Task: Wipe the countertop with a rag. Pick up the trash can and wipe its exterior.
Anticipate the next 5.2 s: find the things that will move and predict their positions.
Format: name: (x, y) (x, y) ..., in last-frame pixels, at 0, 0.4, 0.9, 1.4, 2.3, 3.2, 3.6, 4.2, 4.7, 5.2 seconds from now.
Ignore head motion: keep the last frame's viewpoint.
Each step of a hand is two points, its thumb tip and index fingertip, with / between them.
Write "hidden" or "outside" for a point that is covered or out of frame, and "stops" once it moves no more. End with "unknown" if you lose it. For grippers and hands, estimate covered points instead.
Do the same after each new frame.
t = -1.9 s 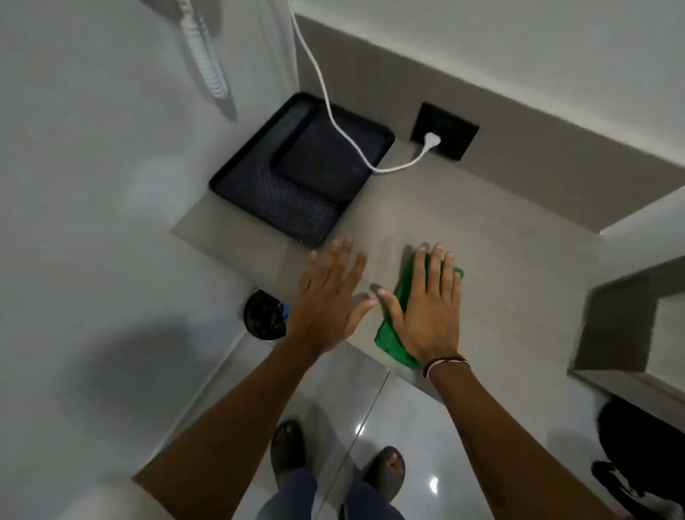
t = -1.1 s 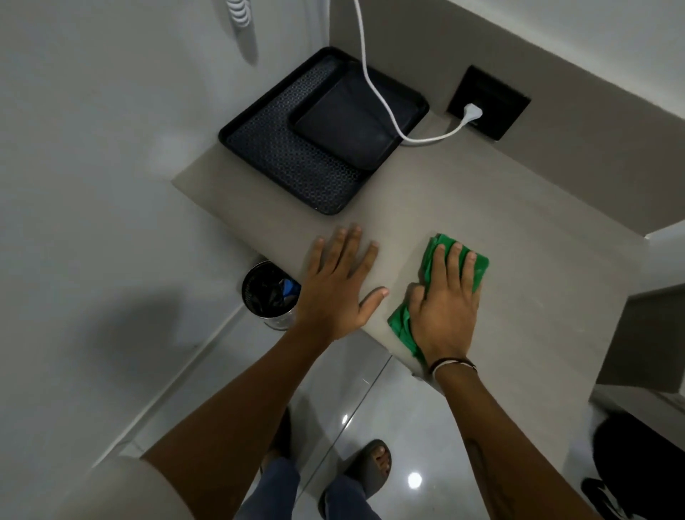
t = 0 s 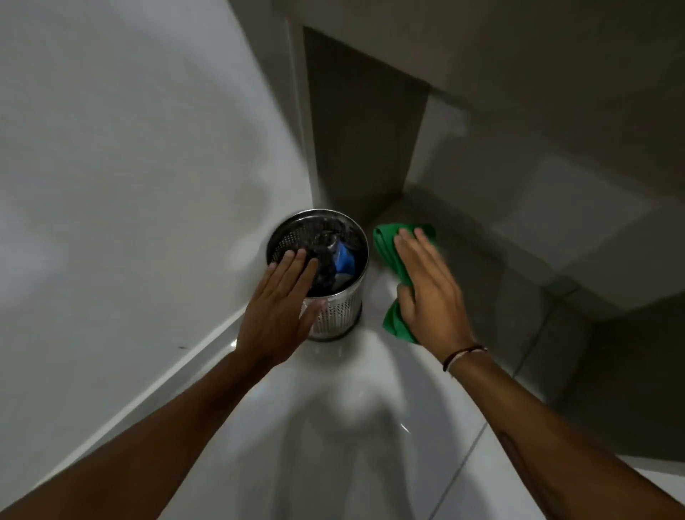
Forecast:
green cleaning rag: (402, 277) (390, 264) (398, 297) (326, 319) (308, 318) (335, 319) (353, 312) (318, 321) (330, 323) (310, 328)
perforated steel trash can: (320, 273) (324, 277) (314, 316) (305, 330) (307, 335) (302, 335) (307, 336) (313, 325) (318, 325) (321, 323)
left hand: (322, 298)/(309, 259) (334, 290)/(310, 294) (310, 274)/(290, 292) (283, 244)/(261, 281) (276, 238)/(259, 284) (313, 252)/(292, 286) (304, 280)/(276, 299) (305, 255)/(276, 284) (314, 252)/(285, 282) (313, 249)/(286, 279)
right hand: (413, 283)/(408, 237) (395, 273)/(401, 238) (408, 290)/(414, 255) (331, 325)/(334, 278) (312, 328)/(310, 279) (336, 320)/(346, 280) (358, 310)/(359, 277) (305, 327)/(318, 296) (318, 318)/(340, 292) (292, 338)/(299, 307)

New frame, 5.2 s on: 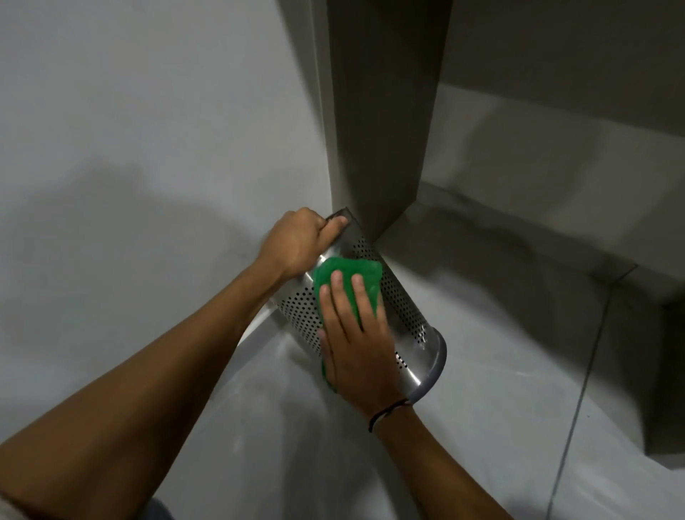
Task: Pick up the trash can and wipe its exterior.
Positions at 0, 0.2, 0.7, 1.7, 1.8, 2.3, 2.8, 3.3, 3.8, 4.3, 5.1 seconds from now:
green cleaning rag: (346, 311) (366, 305) (367, 311) (384, 296) (388, 292) (363, 281) (375, 286) (368, 291) (365, 281) (417, 323) (401, 328)
perforated steel trash can: (355, 311) (354, 311) (352, 312) (368, 296) (369, 295) (375, 296) (370, 296) (370, 301) (368, 302) (357, 302) (345, 315)
left hand: (343, 213)/(314, 249) (345, 213)/(316, 251) (339, 225)/(305, 255) (324, 241)/(314, 241) (323, 239)/(314, 241) (322, 241)/(309, 246) (319, 250)/(313, 245) (305, 256)/(301, 267) (300, 259)/(299, 276) (298, 260)/(296, 276) (316, 220)/(297, 267)
right hand: (325, 326)/(330, 284) (352, 304)/(372, 269) (353, 308)/(372, 270) (366, 299)/(388, 258) (372, 288)/(398, 251) (339, 284)/(361, 248) (367, 274)/(384, 244) (354, 297)/(365, 253) (367, 276)/(379, 241) (422, 308)/(430, 289) (407, 316)/(421, 297)

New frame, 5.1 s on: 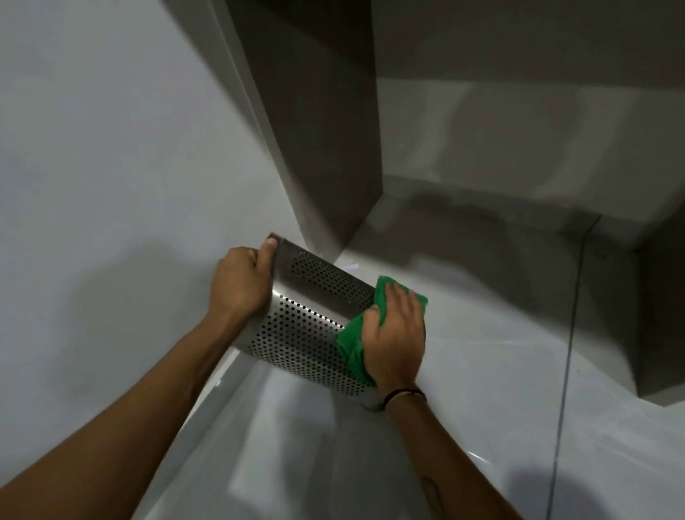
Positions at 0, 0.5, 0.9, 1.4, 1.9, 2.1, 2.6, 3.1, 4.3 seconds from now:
green cleaning rag: (375, 322) (355, 316) (381, 332) (345, 311) (332, 295) (356, 290) (325, 288) (341, 278) (357, 299)
perforated steel trash can: (316, 319) (322, 325) (322, 325) (329, 319) (329, 318) (325, 310) (339, 297) (335, 294) (331, 305)
left hand: (269, 233)/(259, 282) (272, 239)/(258, 288) (283, 236)/(270, 285) (282, 229)/(269, 277) (291, 226)/(278, 269) (291, 240)/(306, 266) (286, 254)/(272, 297) (284, 248)/(277, 297) (276, 244)/(264, 291)
right hand: (377, 309)/(390, 288) (355, 301)/(363, 271) (390, 317)/(393, 291) (337, 306)/(347, 264) (302, 289)/(338, 251) (346, 265)/(358, 242) (301, 308)/(315, 259) (337, 281)/(347, 241) (351, 304)/(359, 259)

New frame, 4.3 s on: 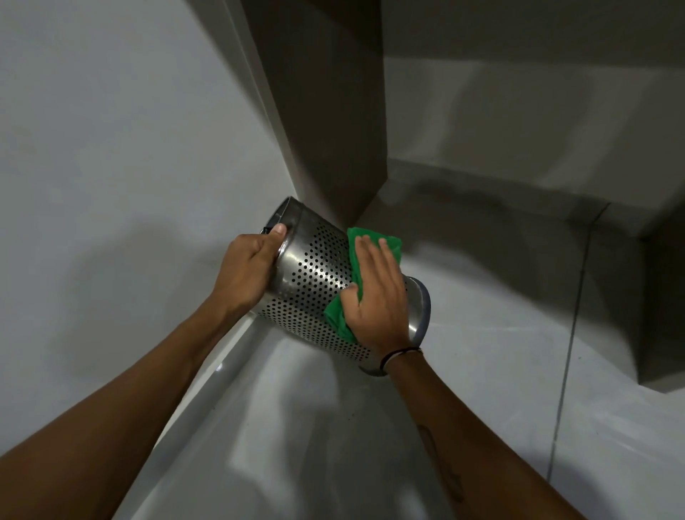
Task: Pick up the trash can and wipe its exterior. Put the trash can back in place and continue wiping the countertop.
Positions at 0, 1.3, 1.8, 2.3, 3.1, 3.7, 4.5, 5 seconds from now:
green cleaning rag: (362, 281) (347, 280) (363, 291) (393, 298) (359, 288) (405, 303) (416, 296) (425, 286)
perforated steel trash can: (335, 286) (333, 285) (336, 285) (313, 278) (338, 288) (335, 290) (329, 288) (321, 256)
left hand: (281, 224)/(269, 271) (279, 223)/(265, 271) (283, 220)/(272, 268) (283, 245)/(284, 278) (271, 224)/(269, 273) (276, 223)/(271, 270) (330, 259)/(322, 253) (318, 274)/(307, 273)
right hand: (355, 286)/(364, 241) (349, 295)/(349, 246) (364, 311)/(366, 261) (394, 298)/(398, 266) (356, 294)/(359, 256) (407, 312)/(414, 275) (427, 292)/(431, 259) (439, 281)/(441, 252)

